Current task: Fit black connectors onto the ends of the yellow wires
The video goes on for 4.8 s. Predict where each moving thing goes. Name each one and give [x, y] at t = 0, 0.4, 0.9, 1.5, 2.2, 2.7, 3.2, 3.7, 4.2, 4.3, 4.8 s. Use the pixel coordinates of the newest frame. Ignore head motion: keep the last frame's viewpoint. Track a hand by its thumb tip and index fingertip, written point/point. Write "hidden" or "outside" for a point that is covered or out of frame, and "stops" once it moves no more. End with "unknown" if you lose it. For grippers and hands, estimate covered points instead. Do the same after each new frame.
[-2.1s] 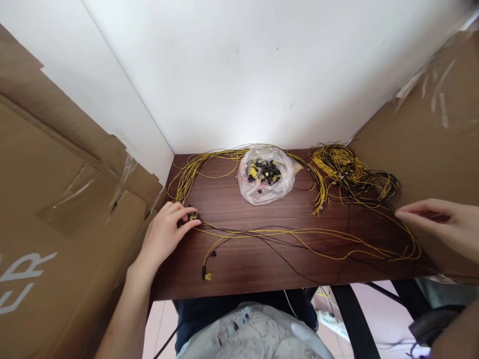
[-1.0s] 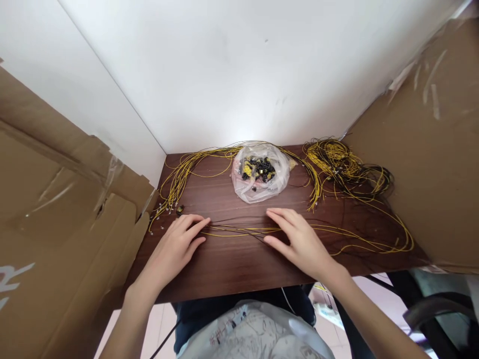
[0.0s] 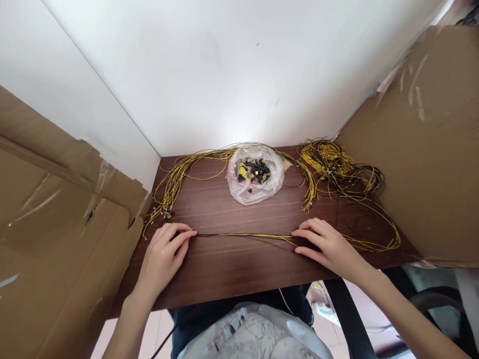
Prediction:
single yellow wire: [210, 177] [210, 177] [210, 177] [210, 177] [210, 177] [210, 177] [210, 177] [210, 177] [213, 172] [210, 170] [205, 167]
left hand: [188, 240]/[196, 236] [182, 240]/[190, 237] [191, 244]/[193, 227] [180, 243]/[187, 238] [179, 204]/[177, 202] [173, 203]/[186, 202] [191, 191]/[200, 194] [211, 185]/[215, 170] [209, 178]/[212, 178] [208, 176]/[209, 176] [204, 174]/[204, 173]
right hand: [298, 247]/[294, 237] [308, 243]/[303, 242] [303, 252]/[298, 240] [306, 240]/[301, 240] [232, 217]/[236, 220] stops

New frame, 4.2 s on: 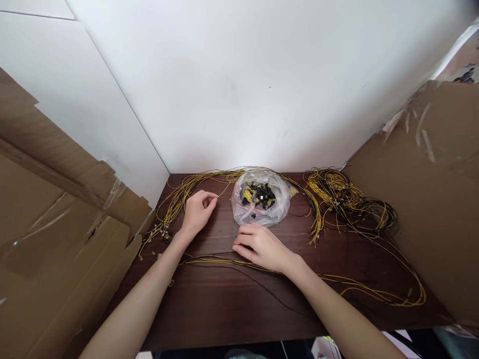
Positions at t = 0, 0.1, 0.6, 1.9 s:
right hand: [235, 248]/[237, 250] [235, 248]/[237, 250] [234, 248]/[236, 250] [237, 237]/[231, 229]

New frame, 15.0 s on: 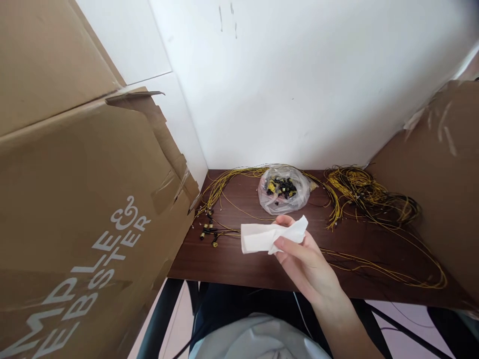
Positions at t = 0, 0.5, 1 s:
white paper tissue: [271, 236] [294, 231] [358, 245]
right hand: [278, 238]/[279, 220] [302, 235]/[299, 213] [374, 245]/[373, 233]

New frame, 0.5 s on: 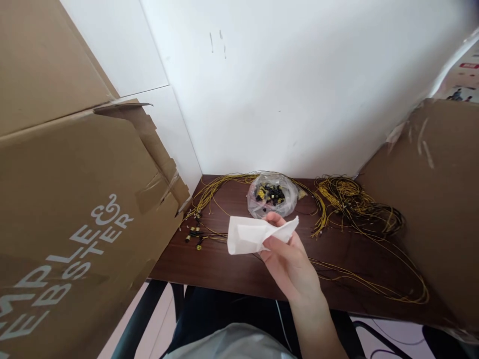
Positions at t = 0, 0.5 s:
white paper tissue: [259, 234] [310, 249]
right hand: [264, 238]/[268, 218] [320, 248]/[326, 238]

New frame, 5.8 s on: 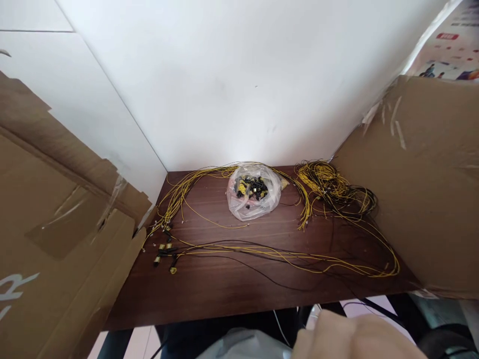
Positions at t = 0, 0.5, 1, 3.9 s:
white paper tissue: hidden hidden [274, 264] outside

